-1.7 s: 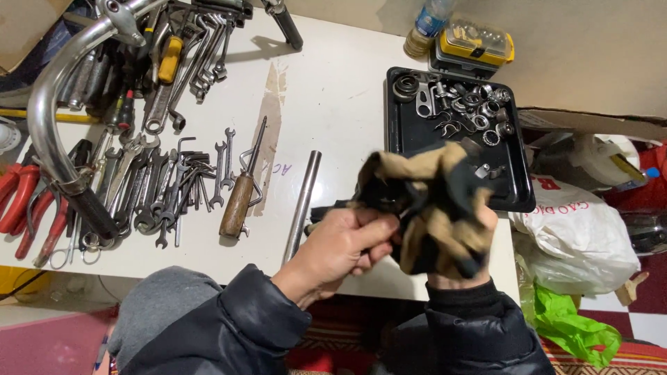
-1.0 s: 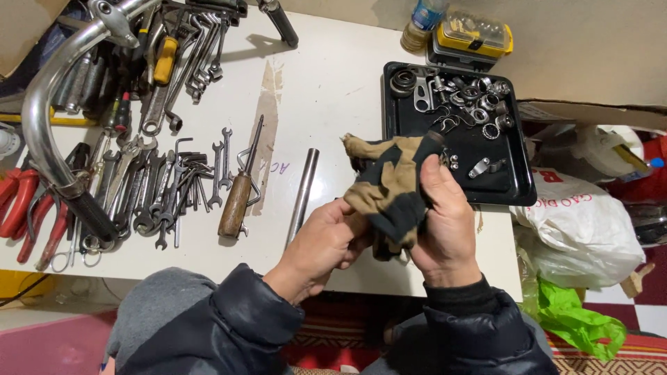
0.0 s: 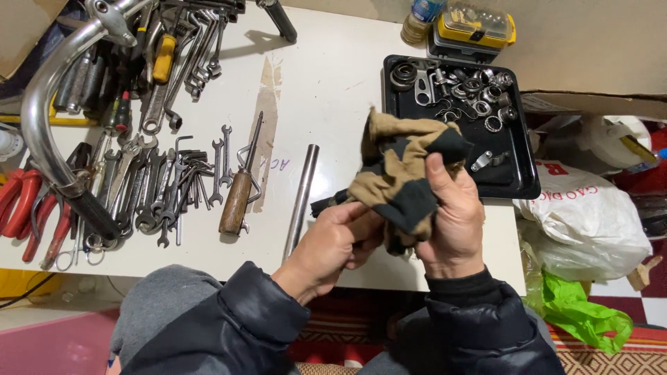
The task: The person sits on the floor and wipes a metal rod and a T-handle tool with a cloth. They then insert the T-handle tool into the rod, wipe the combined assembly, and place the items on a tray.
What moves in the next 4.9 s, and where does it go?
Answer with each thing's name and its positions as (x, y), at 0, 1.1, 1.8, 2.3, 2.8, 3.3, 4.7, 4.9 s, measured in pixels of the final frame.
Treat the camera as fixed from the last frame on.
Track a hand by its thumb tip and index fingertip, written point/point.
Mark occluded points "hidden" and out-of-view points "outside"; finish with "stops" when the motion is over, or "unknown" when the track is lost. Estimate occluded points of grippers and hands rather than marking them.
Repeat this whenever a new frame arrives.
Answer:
tan and black striped cloth: (404, 177) (400, 183) (425, 189) (422, 199) (428, 201) (431, 200) (395, 191) (395, 194)
left hand: (384, 211)/(377, 228) (356, 197)/(372, 203) (373, 212)/(382, 231) (379, 217)/(384, 228) (382, 218)/(384, 238) (380, 219)/(380, 244) (368, 222)/(384, 218) (368, 222)/(378, 229)
right hand: (437, 152)/(427, 142) (439, 151)/(422, 152) (432, 164)/(431, 154) (433, 175)/(428, 163) (426, 189)/(424, 169) (433, 199)/(431, 174) (417, 177)/(414, 155) (419, 185)/(415, 166)

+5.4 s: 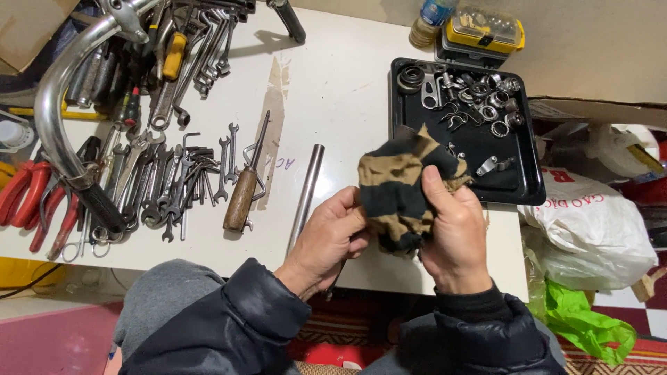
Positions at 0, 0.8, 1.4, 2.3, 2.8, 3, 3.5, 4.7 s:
tan and black striped cloth: (404, 190) (418, 189) (404, 182) (406, 192) (402, 185) (403, 187) (404, 189) (409, 192)
long thin metal rod with conical end (T-handle tool): (363, 214) (363, 208) (370, 211) (375, 206) (372, 206) (372, 208) (379, 220) (384, 211)
left hand: (376, 196)/(372, 208) (359, 184)/(376, 202) (376, 198)/(378, 224) (372, 200)/(383, 217) (372, 201)/(383, 223) (376, 202)/(381, 221) (382, 202)/(391, 223) (382, 206)/(379, 233)
right hand: (435, 165)/(418, 170) (444, 168)/(429, 170) (402, 176)/(401, 171) (411, 174)/(406, 176) (388, 184)/(393, 176) (393, 182)/(392, 177) (434, 165)/(391, 198) (416, 178)/(414, 162)

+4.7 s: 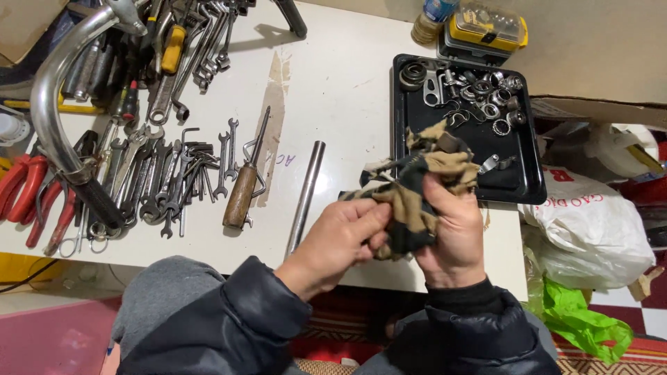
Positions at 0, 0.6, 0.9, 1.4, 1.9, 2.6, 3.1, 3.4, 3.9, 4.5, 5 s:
long thin metal rod with conical end (T-handle tool): (391, 208) (385, 203) (374, 200) (387, 207) (392, 227) (389, 222) (382, 217) (386, 215) (377, 213) (357, 195) (359, 188)
left hand: (389, 203)/(385, 230) (385, 198)/(393, 223) (368, 180)/(386, 200) (387, 198)/(394, 227) (394, 212)/(394, 240) (390, 197)/(389, 232) (381, 190)/(391, 216) (391, 199)/(388, 227) (378, 190)/(386, 215) (358, 178)/(374, 180) (364, 180)/(366, 175)
right hand: (424, 175)/(422, 159) (423, 168)/(420, 160) (454, 169)/(436, 154) (428, 168)/(428, 168) (452, 179)/(418, 185) (442, 176)/(416, 175) (441, 168)/(414, 165) (439, 177)/(429, 169) (430, 182)/(430, 155) (455, 155)/(432, 181) (448, 153)/(416, 188)

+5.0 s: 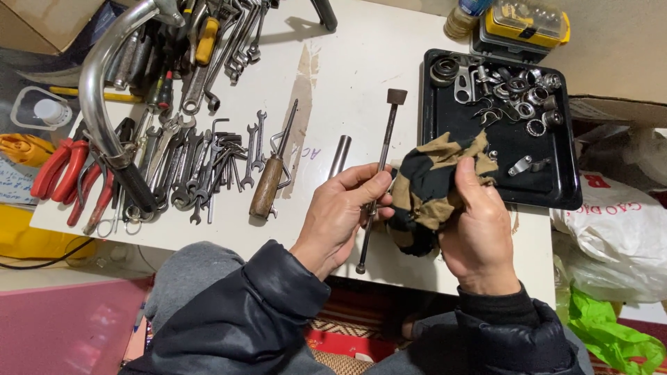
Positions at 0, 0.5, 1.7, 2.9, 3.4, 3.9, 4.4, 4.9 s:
tan and black striped cloth: (434, 192) (397, 222) (506, 179) (453, 180) (439, 188) (435, 196) (486, 173) (455, 187)
long thin metal rod with conical end (T-handle tool): (379, 181) (353, 160) (377, 191) (419, 203) (429, 185) (429, 185) (424, 212) (431, 190)
left hand: (386, 173)/(387, 169) (354, 156)/(362, 154) (354, 204)/(358, 207) (403, 230)/(411, 237) (401, 219)/(409, 224) (399, 221)/(400, 235) (409, 234)/(417, 245) (408, 230)/(414, 239)
right hand: (474, 148)/(439, 182) (394, 224)/(377, 216) (539, 162)/(537, 145) (465, 161)/(460, 138) (432, 187)/(428, 171) (416, 202)/(423, 178) (516, 150)/(499, 133) (454, 178)/(448, 163)

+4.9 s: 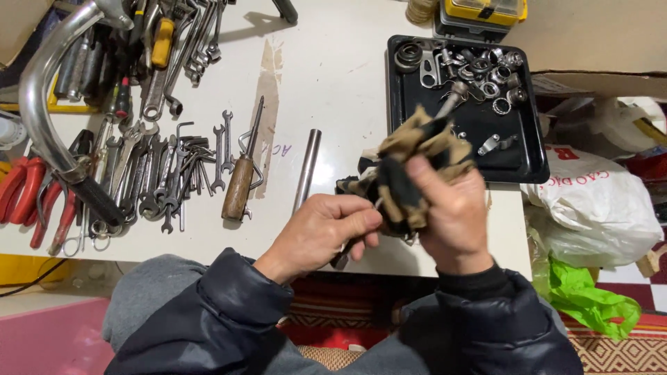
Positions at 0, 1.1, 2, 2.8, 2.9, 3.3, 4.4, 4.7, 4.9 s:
tan and black striped cloth: (417, 172) (473, 154) (444, 193) (462, 161) (453, 157) (424, 191) (436, 199) (428, 205) (431, 195)
long thin metal rod with conical end (T-handle tool): (398, 177) (392, 203) (363, 201) (385, 197) (382, 205) (370, 204) (365, 213) (348, 204) (363, 221)
left hand: (377, 219)/(385, 228) (383, 222)/(384, 219) (357, 198)/(355, 201) (371, 209)/(378, 221) (373, 212)/(380, 226) (367, 209)/(366, 216) (352, 218)/(349, 234) (353, 205)/(341, 211) (356, 222)/(349, 255)
right hand: (414, 163)/(408, 148) (472, 138)/(475, 121) (447, 167)/(433, 174) (505, 135)/(462, 130) (433, 173)/(466, 95) (428, 171)/(416, 155) (430, 206)/(419, 185) (424, 182)/(416, 163) (430, 204)/(420, 182)

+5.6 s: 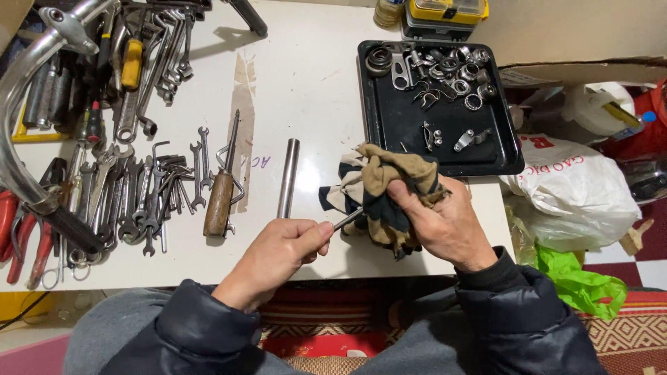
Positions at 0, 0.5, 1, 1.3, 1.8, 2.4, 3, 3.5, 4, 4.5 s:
tan and black striped cloth: (396, 196) (393, 202) (394, 201) (394, 203) (397, 192) (388, 193) (383, 191) (377, 195) (374, 196) (355, 196)
long thin metal rod with conical end (T-handle tool): (338, 225) (333, 218) (328, 218) (325, 216) (336, 218) (343, 215) (345, 210) (339, 210) (316, 208) (286, 183)
left hand: (330, 225)/(321, 262) (323, 224)/(320, 249) (327, 216)/(313, 239) (332, 214)/(328, 214) (342, 226)/(345, 237) (346, 216)/(356, 233) (348, 209)/(356, 226) (342, 204)/(347, 214) (318, 199)/(326, 195) (284, 172)/(288, 165)
right hand: (391, 189)/(380, 170) (397, 184)/(377, 167) (394, 183)/(379, 181) (394, 178)/(381, 185) (393, 181)/(385, 160) (393, 185)/(384, 171) (393, 176)/(390, 158) (379, 179)/(380, 160) (360, 199)/(393, 195) (326, 253)/(306, 260)

